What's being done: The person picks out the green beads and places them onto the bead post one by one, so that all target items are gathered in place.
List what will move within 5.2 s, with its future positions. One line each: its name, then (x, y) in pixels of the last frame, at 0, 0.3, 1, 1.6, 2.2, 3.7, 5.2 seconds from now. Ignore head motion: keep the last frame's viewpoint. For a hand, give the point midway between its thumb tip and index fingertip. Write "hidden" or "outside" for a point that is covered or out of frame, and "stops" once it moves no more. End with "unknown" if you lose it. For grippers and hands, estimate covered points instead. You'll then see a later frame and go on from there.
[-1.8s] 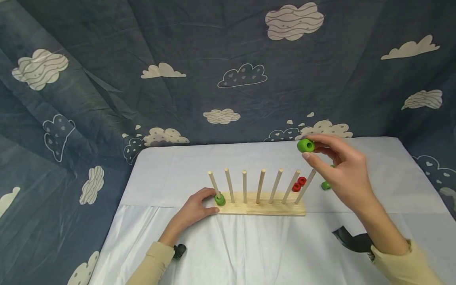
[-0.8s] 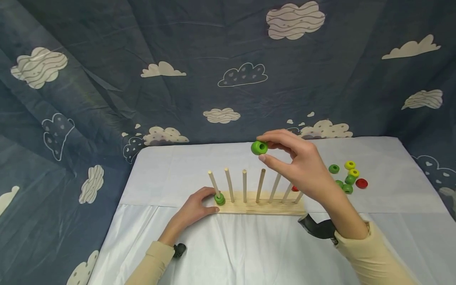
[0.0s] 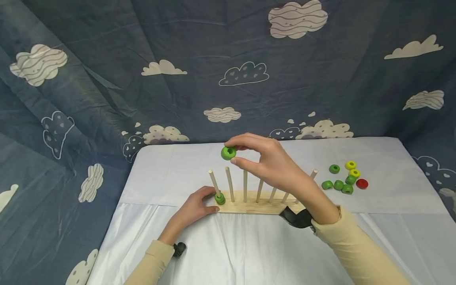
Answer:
green wooden bead: (228, 153) (219, 158) (211, 167) (211, 172) (219, 196) stops
right hand: (236, 155) (227, 160) (217, 169) (218, 175) (218, 171) (246, 216) (322, 209)

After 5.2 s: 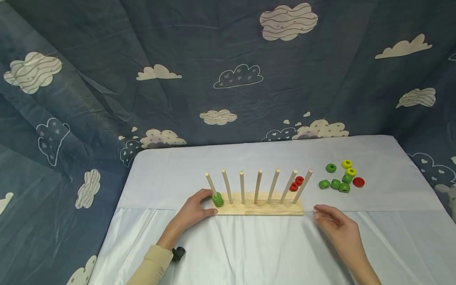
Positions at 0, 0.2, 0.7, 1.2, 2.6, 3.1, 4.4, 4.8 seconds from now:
green wooden bead: (344, 188) (344, 188) (344, 188) (344, 188) (344, 187) (340, 181) (328, 161) (324, 157)
right hand: (319, 208) (333, 204) (352, 194) (350, 187) (347, 186) (343, 180) (332, 160) (328, 157)

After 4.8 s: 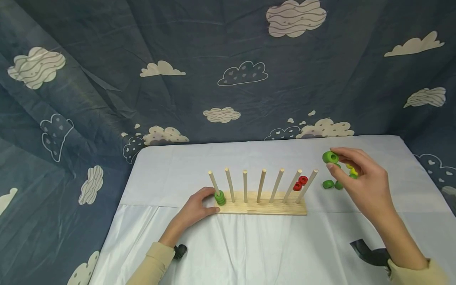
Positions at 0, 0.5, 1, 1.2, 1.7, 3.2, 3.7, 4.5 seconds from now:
green wooden bead: (330, 158) (324, 153) (306, 151) (297, 153) (278, 151) (226, 160) (214, 165) (210, 171)
right hand: (334, 157) (330, 155) (312, 155) (303, 156) (285, 156) (233, 162) (222, 167) (217, 174)

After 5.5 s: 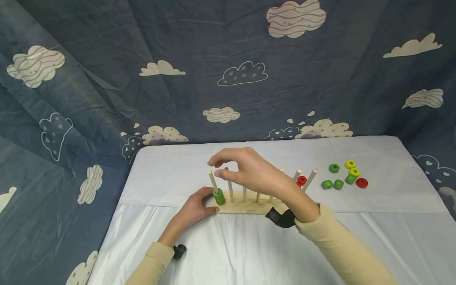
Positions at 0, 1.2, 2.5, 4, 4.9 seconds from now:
right hand: (220, 171) (248, 215) (304, 214) (342, 184) (345, 187)

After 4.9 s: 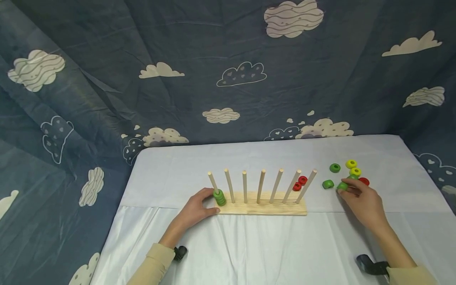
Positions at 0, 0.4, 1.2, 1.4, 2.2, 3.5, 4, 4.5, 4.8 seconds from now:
green wooden bead: (343, 187) (343, 187) (333, 176) (333, 174) (330, 162) (297, 152) (282, 154) (264, 157) (252, 156)
right hand: (346, 186) (345, 186) (337, 176) (337, 174) (332, 162) (304, 157) (289, 158) (272, 161) (260, 160)

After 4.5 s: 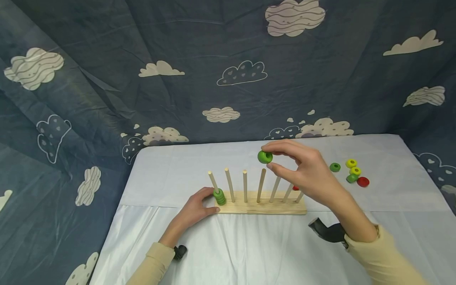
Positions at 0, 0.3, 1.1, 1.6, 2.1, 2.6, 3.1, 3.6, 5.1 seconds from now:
green wooden bead: (265, 157) (253, 156) (222, 160) (211, 167) (209, 171) (210, 173) (218, 191) stops
right hand: (273, 161) (261, 159) (229, 162) (218, 170) (215, 175) (217, 177) (222, 175) (237, 188) (306, 213)

